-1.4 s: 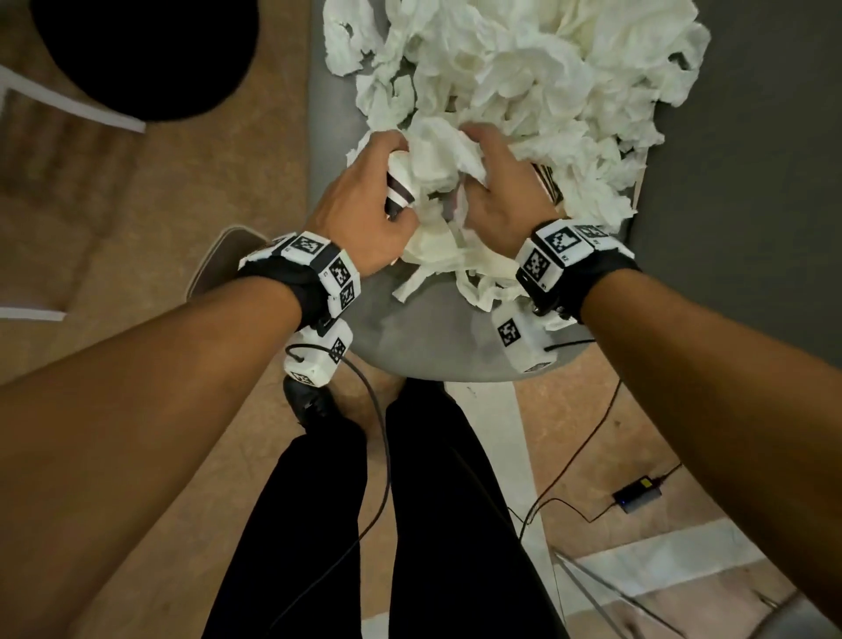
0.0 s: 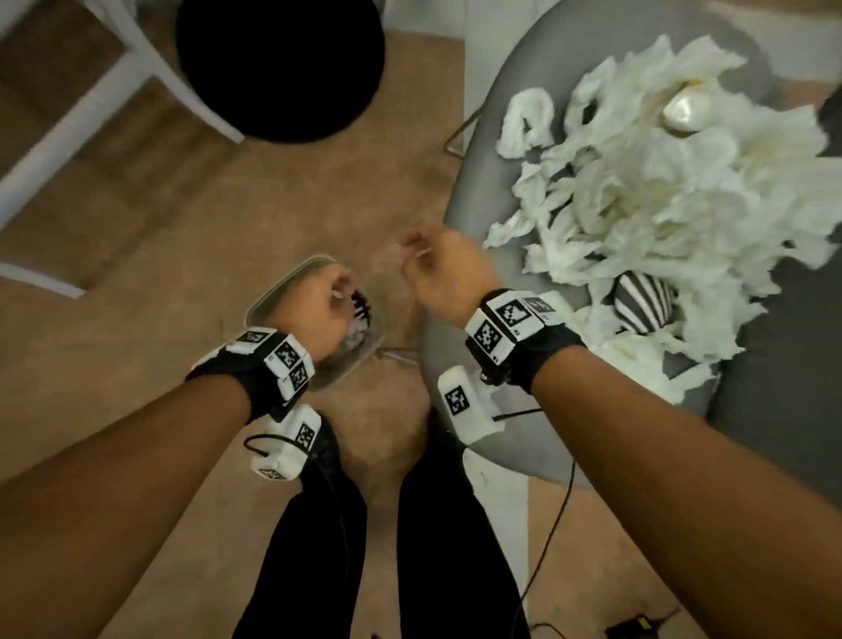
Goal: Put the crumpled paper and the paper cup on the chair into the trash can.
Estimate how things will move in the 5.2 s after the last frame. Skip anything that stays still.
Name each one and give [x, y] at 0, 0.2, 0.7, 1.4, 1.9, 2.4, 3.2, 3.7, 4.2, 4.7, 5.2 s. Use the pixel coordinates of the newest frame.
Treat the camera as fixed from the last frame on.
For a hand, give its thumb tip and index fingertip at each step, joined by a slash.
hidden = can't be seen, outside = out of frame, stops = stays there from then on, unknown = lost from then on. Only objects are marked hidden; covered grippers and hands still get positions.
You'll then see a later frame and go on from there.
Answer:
gray plastic trash can: [322, 323] [322, 323] [322, 323] [322, 323] [322, 323] [322, 323] [301, 320] [246, 387] [253, 385] [255, 378] [255, 388]
bunch of crumpled white paper: [566, 224] [566, 224] [642, 244] [427, 258] [261, 285] [299, 313] [311, 323] [272, 384] stops
left hand: [347, 298]/[360, 280] [436, 241]/[452, 216] [669, 225]/[694, 185] [386, 269]/[388, 253] [268, 305]/[278, 312] [281, 330]/[281, 306] [275, 348]/[253, 332] [231, 428]/[190, 423] [242, 423]/[200, 421] [241, 415]/[201, 412] [237, 410]/[225, 401]
right hand: [410, 261]/[402, 248] [543, 254]/[565, 187] [630, 283]/[616, 274] [479, 279]/[483, 255] [254, 291]/[258, 275] [314, 321]/[312, 296] [325, 330]/[326, 318] [316, 346]/[317, 349] [361, 396]/[366, 390] [365, 396]/[371, 396] [315, 394]/[325, 389]

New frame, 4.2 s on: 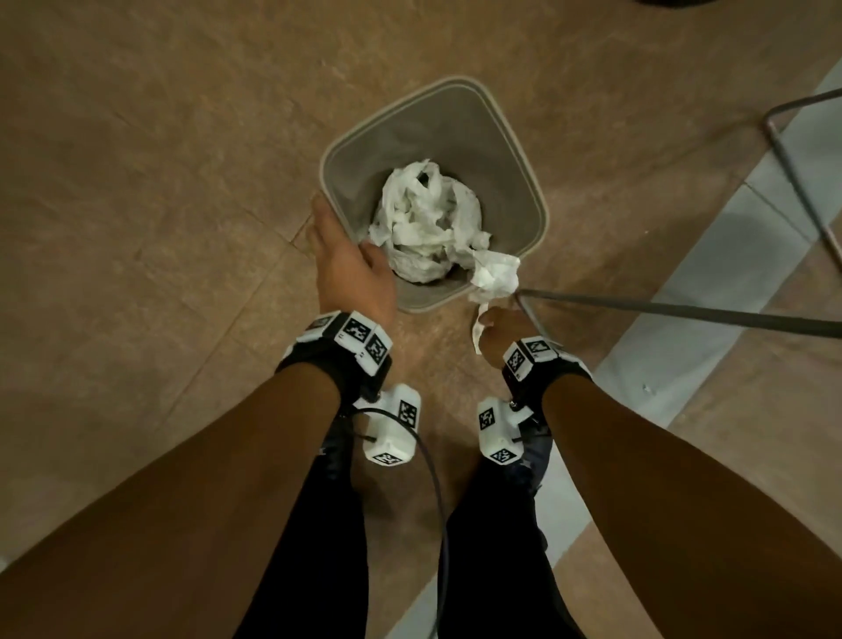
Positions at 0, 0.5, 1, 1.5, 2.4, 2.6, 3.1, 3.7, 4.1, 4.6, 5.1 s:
gray plastic trash can: [434, 192] [437, 186] [431, 199] [474, 251] [576, 213] stops
bunch of crumpled white paper: [428, 224] [428, 224] [428, 224] [441, 250] outside outside outside outside outside outside hidden
small wad of white paper: hidden hidden hidden hidden outside outside outside outside outside outside [513, 192]
left hand: [357, 244]/[309, 200] [361, 235]/[316, 190] [378, 216]/[359, 198] [386, 263]/[367, 204] [836, 190]/[834, 136] outside outside outside outside outside [490, 206]/[493, 195]
right hand: [488, 326]/[490, 325] [479, 332]/[480, 337] [497, 272]/[503, 277] [454, 252]/[448, 233] outside outside outside outside outside outside [513, 228]/[528, 191]

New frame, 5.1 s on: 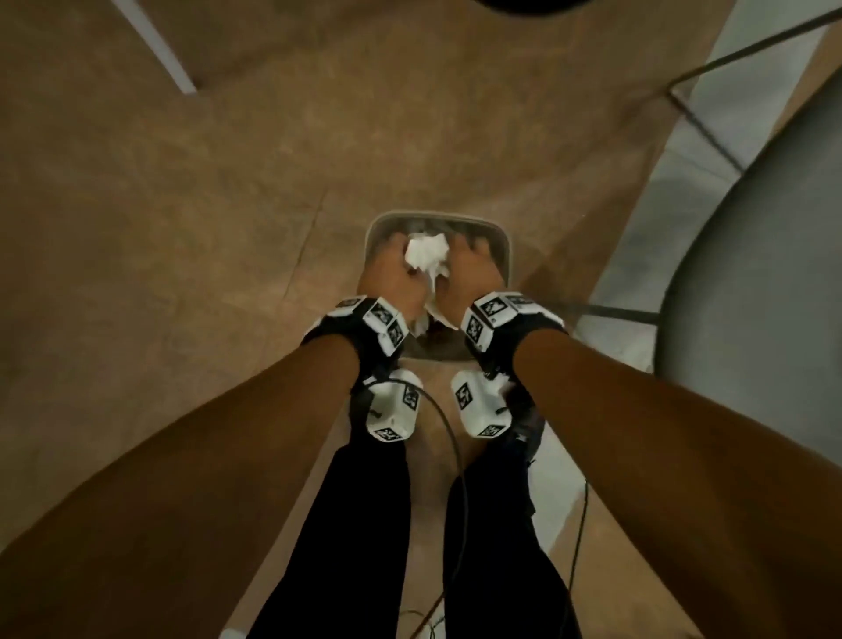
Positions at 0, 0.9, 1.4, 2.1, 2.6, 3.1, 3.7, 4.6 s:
small wad of white paper: [426, 257] [635, 324] hidden hidden hidden hidden hidden hidden
orange paper cup with crumpled paper: outside outside outside outside [562, 193] [447, 245] [453, 282] [460, 88]
left hand: [417, 263]/[420, 251] outside outside outside [643, 112]/[607, 151] [435, 198]/[442, 214] [433, 242]/[418, 231] [368, 277]/[359, 263]
right hand: [440, 274]/[449, 237] outside outside outside [591, 208]/[606, 174] [460, 259]/[470, 264] [462, 287]/[468, 293] [454, 219]/[443, 196]

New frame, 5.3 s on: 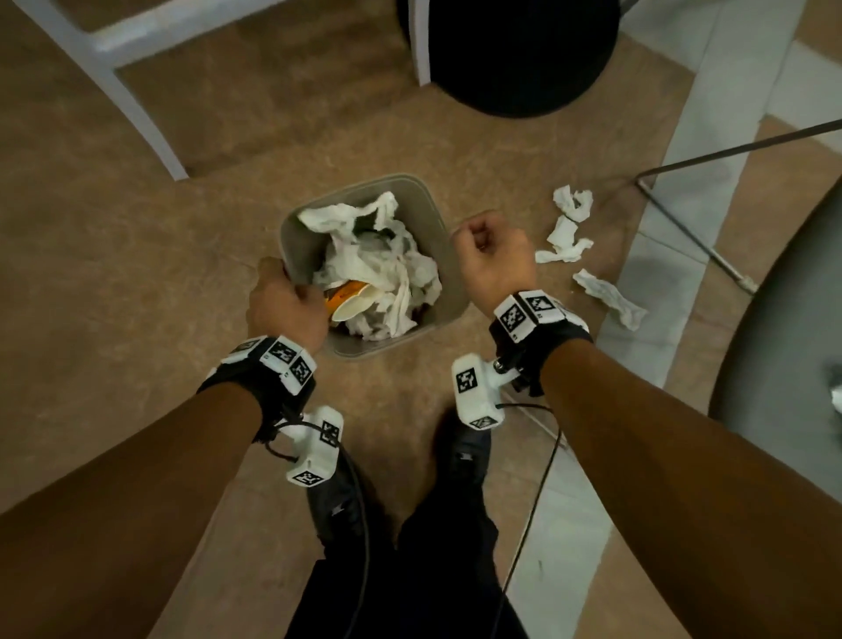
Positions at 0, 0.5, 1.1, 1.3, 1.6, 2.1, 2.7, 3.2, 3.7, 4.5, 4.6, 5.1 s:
gray plastic trash can: [374, 265] [456, 200] [499, 167] [503, 168] [502, 168] [504, 174] [438, 172] [426, 163] [382, 220] [420, 322] [418, 317] [445, 326]
torn white paper scraps: [567, 241] [567, 241] [582, 204] [588, 280] [594, 288] [571, 279] [435, 270] [433, 279] [389, 335] [409, 332] [407, 334] [425, 304]
left hand: [304, 283]/[290, 278] [387, 191]/[380, 185] [436, 144]/[434, 138] [438, 144]/[437, 135] [438, 146]/[434, 141] [437, 153]/[436, 141] [365, 175]/[363, 171] [351, 164]/[353, 158] [319, 256]/[311, 245] [352, 338]/[351, 316] [347, 337]/[346, 314] [369, 323]/[370, 296]
right hand: [460, 232]/[454, 239] [540, 259]/[555, 249] [553, 237]/[551, 213] [529, 247]/[544, 229] [554, 258]/[574, 249] [528, 269]/[536, 269] [398, 284]/[398, 276] [392, 284]/[389, 276] [407, 337]/[398, 324] [417, 347]/[421, 310] [407, 352]/[408, 314] [428, 366]/[406, 337]

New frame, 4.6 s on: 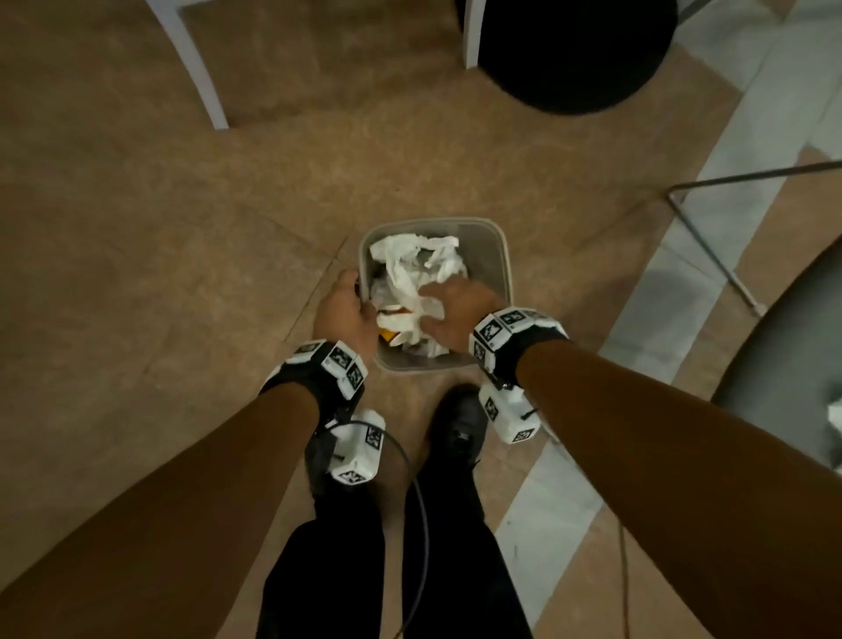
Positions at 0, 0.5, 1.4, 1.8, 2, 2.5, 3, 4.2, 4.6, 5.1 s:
gray plastic trash can: [435, 292] [459, 305] [477, 311] stops
torn white paper scraps: [421, 308] [441, 284] [514, 327] [514, 327] [514, 327] [514, 327] [514, 327] hidden hidden hidden
black-and-white striped paper cup: hidden hidden outside outside outside outside outside [476, 314] [469, 316] [469, 316]
white paper with plastic spoon: hidden hidden outside outside outside outside outside [454, 298] [506, 327] [506, 327]
left hand: [366, 300]/[368, 278] [389, 291]/[392, 265] [620, 296]/[619, 271] outside outside outside outside [459, 345]/[450, 300] [491, 327]/[506, 298] outside
right hand: [421, 323]/[426, 288] [436, 343]/[418, 313] [651, 323]/[624, 314] outside outside outside outside [494, 320]/[500, 308] [547, 321]/[540, 309] outside

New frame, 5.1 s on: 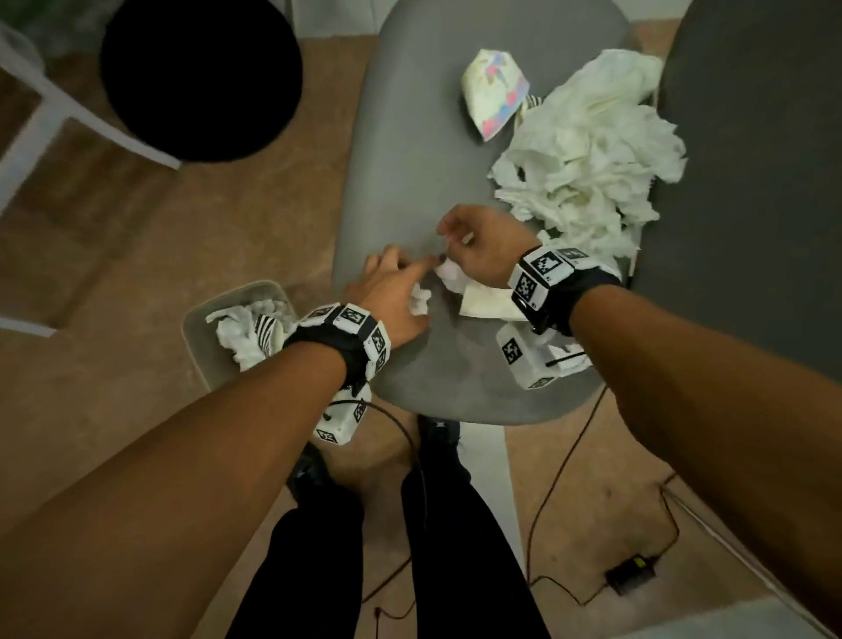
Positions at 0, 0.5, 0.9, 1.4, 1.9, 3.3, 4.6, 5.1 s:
crushed cream paper cup: [487, 299] [510, 293] [477, 303] [348, 338] [217, 344] hidden hidden hidden
crumpled white paper strip: [568, 358] [568, 358] [533, 332] [415, 336] [235, 347] hidden hidden hidden
clump of white tissue paper: [579, 231] [579, 231] [579, 231] [579, 231] [579, 231] [579, 231] [535, 224] [392, 271]
left hand: [421, 318]/[434, 266] [505, 321]/[481, 278] [477, 322]/[476, 317] [346, 352]/[348, 338] [216, 368]/[206, 353] [259, 288]/[267, 279] [524, 232]/[521, 206] [387, 256]/[394, 261]
right hand: [451, 242]/[440, 235] [546, 332]/[548, 281] [536, 333]/[516, 309] [399, 333]/[402, 321] [228, 328]/[229, 324] [290, 270]/[280, 265] [535, 218]/[535, 201] [397, 253]/[396, 244]

